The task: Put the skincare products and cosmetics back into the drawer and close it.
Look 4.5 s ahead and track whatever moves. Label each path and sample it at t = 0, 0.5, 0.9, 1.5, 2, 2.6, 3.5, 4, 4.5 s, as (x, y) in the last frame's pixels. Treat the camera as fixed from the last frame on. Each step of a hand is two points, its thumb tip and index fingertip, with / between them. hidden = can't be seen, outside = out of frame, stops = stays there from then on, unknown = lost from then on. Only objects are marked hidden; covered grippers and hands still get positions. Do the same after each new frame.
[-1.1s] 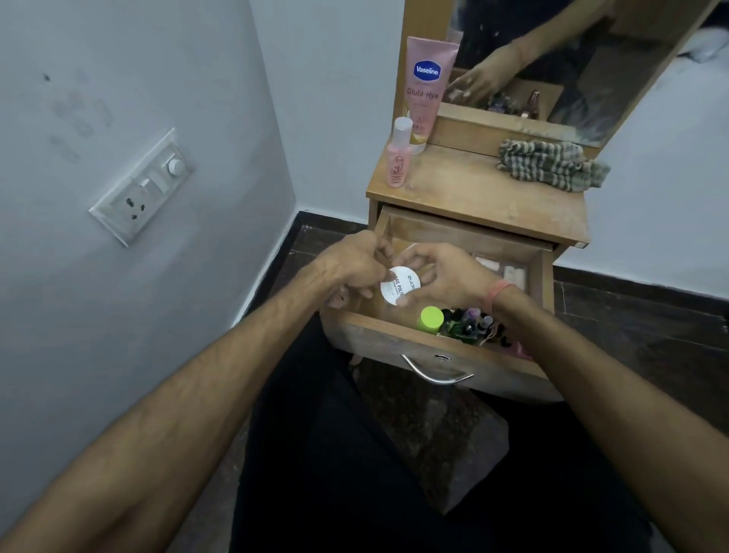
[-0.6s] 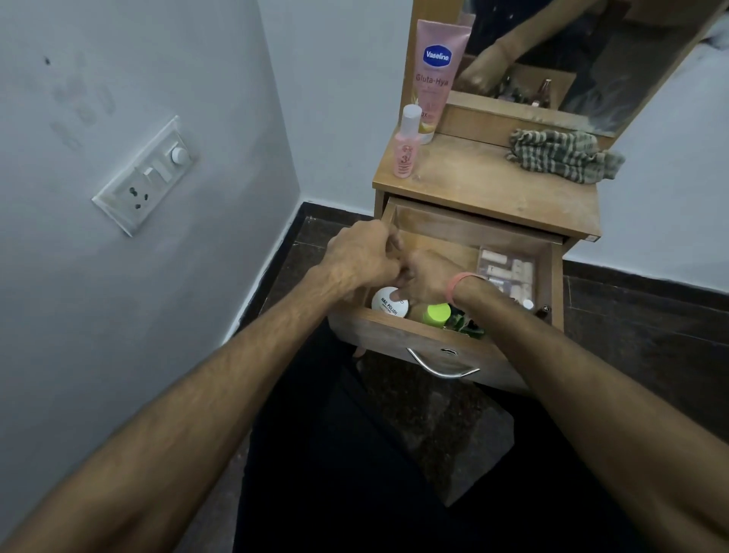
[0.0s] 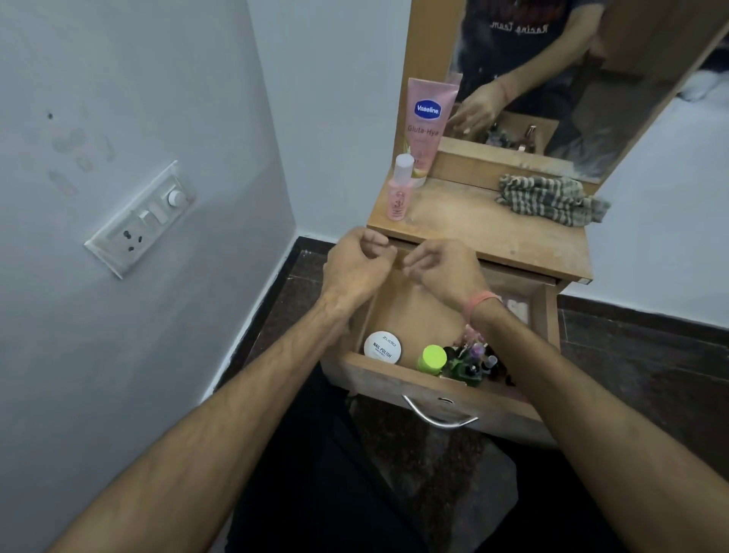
small pink bottle with white cap: (400, 190) (405, 192) (420, 287) (410, 331) (419, 331) stops
pink Vaseline lotion tube: (425, 130) (425, 130) (425, 130) (425, 130) (425, 130) (426, 132) (453, 289) (448, 295) (455, 297)
left hand: (393, 247)/(385, 244) (412, 199)/(401, 193) (409, 279)/(411, 262) (393, 320)/(390, 310) (410, 212)/(406, 198) (415, 166)/(407, 147) (412, 273)/(410, 254) (419, 299)/(413, 285) (460, 332)/(439, 329)
right hand: (414, 280)/(408, 273) (408, 217)/(403, 194) (429, 310)/(435, 303) (425, 344)/(420, 328) (427, 233)/(436, 214) (412, 171)/(424, 157) (472, 299)/(475, 292) (459, 290)/(460, 285) (473, 293)/(473, 271)

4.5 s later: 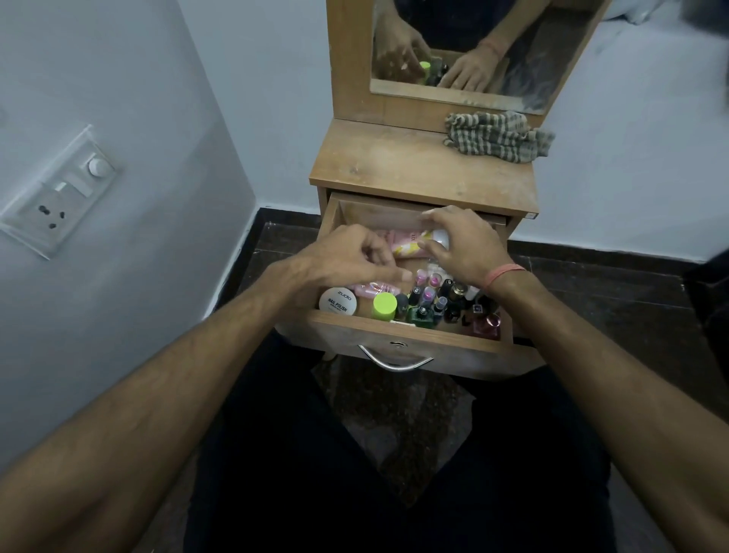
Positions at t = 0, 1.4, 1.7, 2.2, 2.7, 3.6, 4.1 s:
wooden drawer with metal handle: (399, 342) (401, 341) (401, 338) (406, 299) (410, 266) (416, 222) (417, 218)
left hand: (407, 277)/(389, 277) (383, 339)/(377, 319) (379, 334)/(375, 320) (384, 291)/(379, 279) (390, 255)/(386, 241) (398, 206)/(379, 179) (395, 205)/(378, 182)
right hand: (421, 238)/(421, 217) (437, 343)/(435, 334) (442, 337)/(440, 328) (443, 297)/(444, 291) (447, 258)/(452, 258) (447, 210)/(459, 204) (452, 213)/(457, 203)

